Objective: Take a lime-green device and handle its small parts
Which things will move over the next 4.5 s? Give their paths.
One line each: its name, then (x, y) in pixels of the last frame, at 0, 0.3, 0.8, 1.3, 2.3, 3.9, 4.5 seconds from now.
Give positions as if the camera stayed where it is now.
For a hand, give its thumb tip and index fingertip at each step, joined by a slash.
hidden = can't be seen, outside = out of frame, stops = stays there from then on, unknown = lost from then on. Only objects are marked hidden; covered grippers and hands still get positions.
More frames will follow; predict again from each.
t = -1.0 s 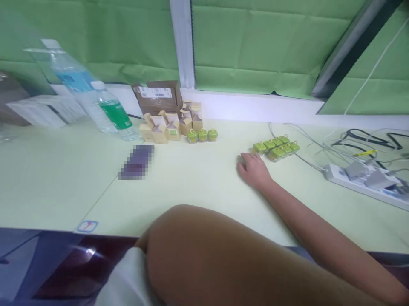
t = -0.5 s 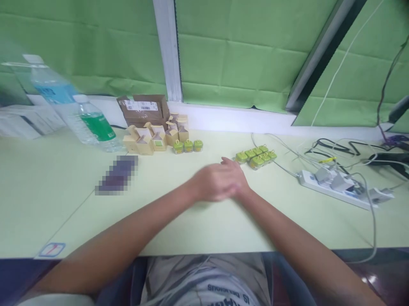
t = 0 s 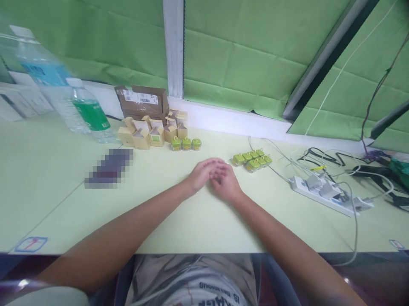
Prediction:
lime-green device body: (196, 144) (196, 144) (198, 158) (215, 159) (212, 167) (211, 169) (208, 170)
clear plastic cover: (196, 148) (196, 148) (196, 162) (197, 164) (188, 159) stops
left hand: (220, 162)/(224, 165) (196, 154)/(199, 170) (199, 163)/(197, 148) (204, 169)/(202, 150) (206, 174)/(217, 162) (208, 178)/(217, 170) (204, 177)/(216, 166)
right hand: (214, 177)/(211, 163) (207, 151)/(208, 145) (200, 156)/(199, 158) (220, 155)/(218, 157) (214, 158)/(207, 162) (210, 176)/(206, 159) (207, 179)/(210, 153)

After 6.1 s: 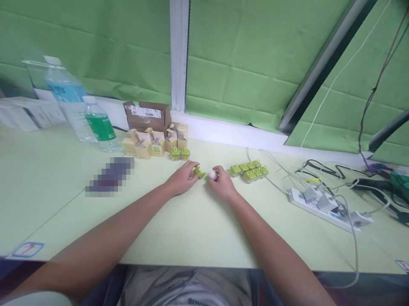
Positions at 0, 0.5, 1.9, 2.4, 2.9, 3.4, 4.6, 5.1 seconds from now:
lime-green device body: (199, 173) (199, 174) (205, 167) (205, 168) (209, 162) (205, 168) (203, 174) (201, 173)
left hand: (198, 174)/(200, 167) (202, 178)/(202, 169) (206, 175)/(204, 162) (205, 175)/(207, 166) (200, 169)/(201, 159) (203, 172)/(207, 170) (204, 178)/(204, 179) (200, 177)/(199, 177)
right hand: (212, 180)/(212, 170) (211, 182)/(211, 171) (208, 171)/(206, 171) (208, 172)/(206, 170) (214, 166)/(212, 168) (209, 169)/(208, 171) (207, 172)/(208, 175) (205, 171)/(205, 175)

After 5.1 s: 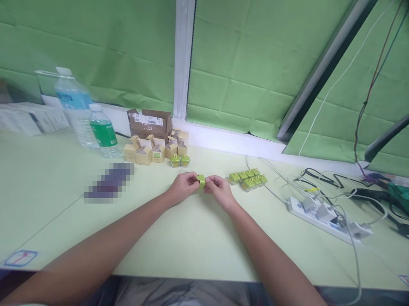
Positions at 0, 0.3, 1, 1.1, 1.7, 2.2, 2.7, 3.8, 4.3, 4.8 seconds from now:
lime-green device body: (201, 180) (202, 182) (201, 183) (199, 186) (195, 187) hidden hidden hidden hidden hidden
small pale yellow ring: hidden hidden (193, 173) (191, 172) (193, 175) (201, 180) (203, 180) (205, 183) (204, 180) (205, 177)
left hand: (199, 184)/(199, 185) (199, 187)/(198, 188) (193, 171)/(192, 173) (190, 170)/(190, 171) (192, 172)/(192, 174) (202, 180)/(200, 177) (204, 179)/(202, 183) (206, 182)/(204, 182) (205, 180)/(204, 180) (204, 178)/(207, 178)
right hand: (204, 179)/(205, 183) (199, 184)/(203, 178) (203, 186)/(203, 180) (200, 189)/(203, 186) (203, 184)/(201, 180) (203, 185)/(201, 182) (205, 184)/(204, 184) (204, 186)/(203, 188) (203, 183)/(203, 185) (206, 180)/(204, 181)

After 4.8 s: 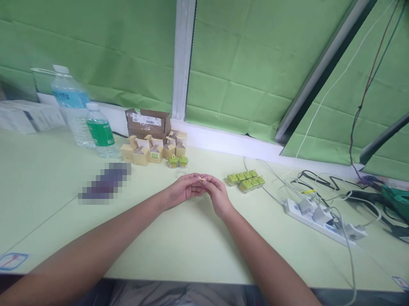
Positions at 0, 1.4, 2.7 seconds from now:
left hand: (202, 179)/(205, 179) (195, 192)/(201, 181) (196, 193)/(200, 189)
right hand: (204, 181)/(202, 183) (210, 176)/(214, 177) (204, 183)/(201, 182)

